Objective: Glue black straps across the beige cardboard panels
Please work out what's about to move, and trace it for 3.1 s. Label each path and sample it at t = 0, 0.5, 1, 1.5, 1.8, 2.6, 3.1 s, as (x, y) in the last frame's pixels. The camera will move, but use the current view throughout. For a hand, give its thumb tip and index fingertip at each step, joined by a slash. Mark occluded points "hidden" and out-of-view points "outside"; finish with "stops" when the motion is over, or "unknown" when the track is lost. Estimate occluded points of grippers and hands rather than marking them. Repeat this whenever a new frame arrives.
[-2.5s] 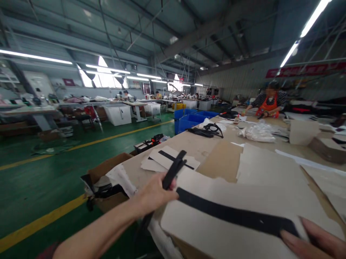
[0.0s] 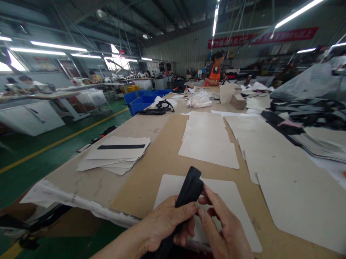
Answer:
bundle of black straps: (187, 196) (188, 194) (160, 212) (161, 190) (162, 188) (166, 216) (165, 189)
black strap: hidden (202, 191) (202, 234) (198, 204) (198, 204) (202, 209) (200, 204)
left hand: (198, 202)/(196, 220) (198, 197)/(199, 211) (168, 233)/(165, 235) (166, 205)/(162, 208) (169, 200)/(164, 202) (164, 217)/(162, 226) (166, 197)/(166, 196)
right hand: (203, 209)/(203, 186) (207, 210)/(208, 192) (245, 235)/(241, 225) (234, 204)/(234, 201) (234, 203)/(233, 200) (232, 205)/(234, 204) (233, 209)/(237, 207)

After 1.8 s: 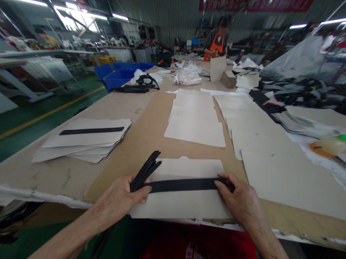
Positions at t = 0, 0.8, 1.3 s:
bundle of black straps: (144, 173) (147, 204) (148, 174)
left hand: (151, 186)/(147, 187) (144, 205)/(143, 214) (149, 183)/(149, 182)

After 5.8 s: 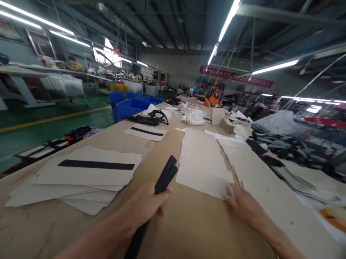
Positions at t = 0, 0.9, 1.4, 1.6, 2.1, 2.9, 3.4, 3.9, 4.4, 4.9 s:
bundle of black straps: (163, 181) (161, 248) (191, 256) (194, 256) (198, 258) (154, 227) (159, 216) (159, 215) (163, 242) (159, 219)
beige cardboard panel: (204, 176) (208, 208) (213, 255) stops
black strap: hidden hidden hidden hidden (209, 252) (203, 256) (200, 240) (198, 240) (204, 248) (202, 239)
left hand: (173, 191)/(170, 195) outside outside outside outside outside/(157, 253) (165, 240)/(161, 236) (163, 236)/(161, 231) (167, 255)/(168, 251) (163, 232)/(163, 224)

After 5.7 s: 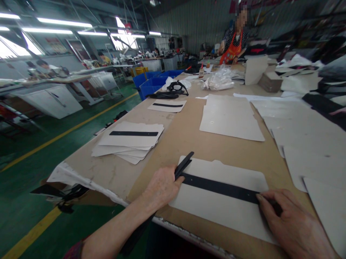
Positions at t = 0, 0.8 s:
bundle of black straps: (181, 167) (188, 181)
left hand: (181, 177)/(178, 175) (178, 186)/(186, 180)

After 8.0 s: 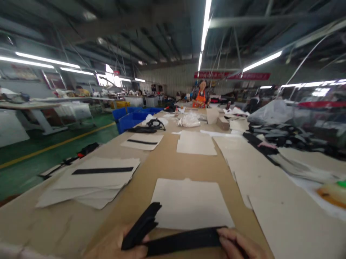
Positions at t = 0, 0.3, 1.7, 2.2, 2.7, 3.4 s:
bundle of black straps: hidden (134, 235) (157, 190) (157, 189) (157, 198) (158, 195)
black strap: hidden (184, 256) (187, 202) (187, 202) (188, 205) (190, 207)

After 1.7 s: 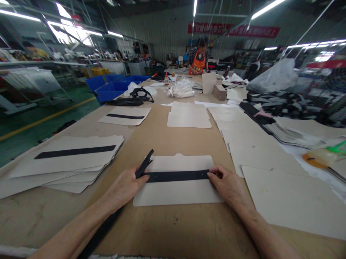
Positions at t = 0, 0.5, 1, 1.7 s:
bundle of black straps: (142, 167) (143, 166) (141, 177) (144, 172)
left hand: (149, 175)/(150, 174) (148, 175)/(148, 178) (144, 183)/(149, 181) (146, 180)/(148, 177)

